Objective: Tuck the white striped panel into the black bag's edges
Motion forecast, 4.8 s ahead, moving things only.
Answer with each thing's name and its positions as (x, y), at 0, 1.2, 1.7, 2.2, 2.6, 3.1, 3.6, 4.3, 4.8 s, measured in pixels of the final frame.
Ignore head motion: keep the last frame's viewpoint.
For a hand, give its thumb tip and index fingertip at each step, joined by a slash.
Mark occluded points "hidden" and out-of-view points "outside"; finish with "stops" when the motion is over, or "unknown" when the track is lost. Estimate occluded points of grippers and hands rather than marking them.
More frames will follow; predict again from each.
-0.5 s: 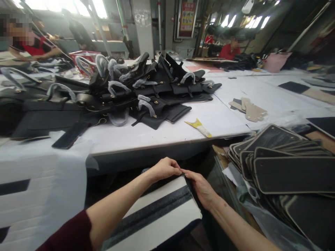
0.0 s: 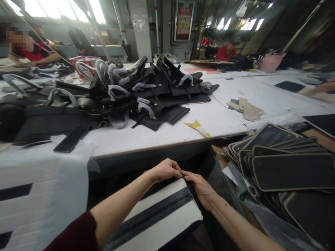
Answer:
black handbag with wrapped handles: (152, 215) (155, 219) (155, 217) (154, 210) (153, 217) (150, 227) (150, 221) (150, 212) (149, 225)
left hand: (181, 176)/(180, 174) (181, 174)/(182, 173) (183, 176)/(185, 175) (181, 174)/(182, 173) (180, 178)/(180, 172) (199, 219)/(197, 220) (197, 214)/(197, 220) (196, 210)/(197, 215) (195, 215)/(197, 216)
right hand: (185, 178)/(178, 172) (185, 177)/(177, 171) (192, 181)/(186, 176) (182, 170)/(179, 176) (188, 171)/(182, 169) (207, 217)/(201, 198) (204, 215)/(201, 196) (201, 207)/(199, 191) (206, 214)/(200, 198)

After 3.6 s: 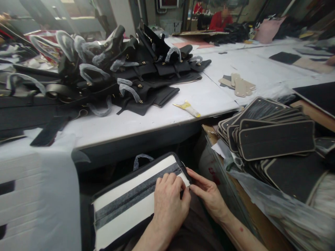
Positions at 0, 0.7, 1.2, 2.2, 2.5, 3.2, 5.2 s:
black handbag with wrapped handles: (138, 198) (139, 190) (138, 201) (137, 198) (132, 206) (135, 199) (130, 187)
white panel with dark stripe: (139, 196) (140, 190) (139, 197) (139, 194) (132, 204) (136, 197) (132, 191)
left hand: (185, 187)/(184, 192) (184, 183)/(185, 187) (183, 188)/(184, 189) (166, 205)/(161, 191) (86, 249)/(57, 224) outside/(86, 227) (81, 203)/(94, 189)
right hand: (191, 186)/(189, 171) (189, 180)/(187, 168) (192, 186)/(188, 173) (173, 182)/(172, 159) (161, 180)/(162, 154) (162, 179)/(161, 155) unknown

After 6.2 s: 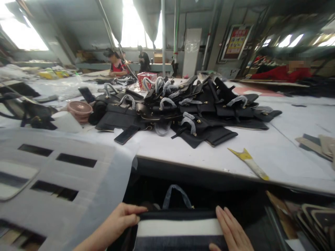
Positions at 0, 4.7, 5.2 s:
black handbag with wrapped handles: (179, 227) outside (191, 237)
white panel with dark stripe: (179, 239) outside hidden
left hand: (140, 217)/(149, 209) (149, 226)/(149, 197) outside/(130, 240)

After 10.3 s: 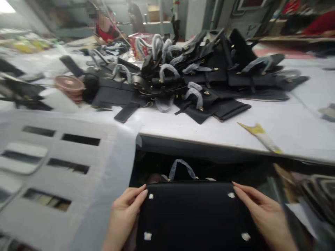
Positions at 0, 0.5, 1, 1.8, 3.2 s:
black handbag with wrapped handles: (188, 188) (186, 187) (186, 190) (188, 202) (184, 203)
black base panel with four studs: (195, 216) (192, 212) (194, 217) (191, 226) (189, 224)
left hand: (148, 193)/(147, 188) (144, 191)/(146, 189) (144, 192)/(145, 188) (146, 201)/(143, 197) outside/(140, 229)

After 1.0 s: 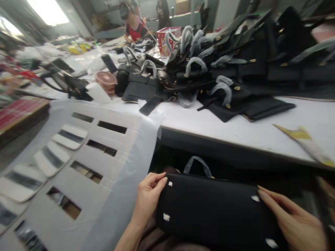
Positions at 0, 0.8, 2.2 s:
black handbag with wrapped handles: (207, 185) (209, 196) (205, 196)
black base panel with four studs: (215, 213) (210, 219) (209, 217)
left hand: (165, 178)/(166, 176) (167, 186)/(164, 183) (153, 227)/(162, 209)
right hand: (258, 192)/(259, 190) (283, 224)/(275, 209) outside/(272, 237)

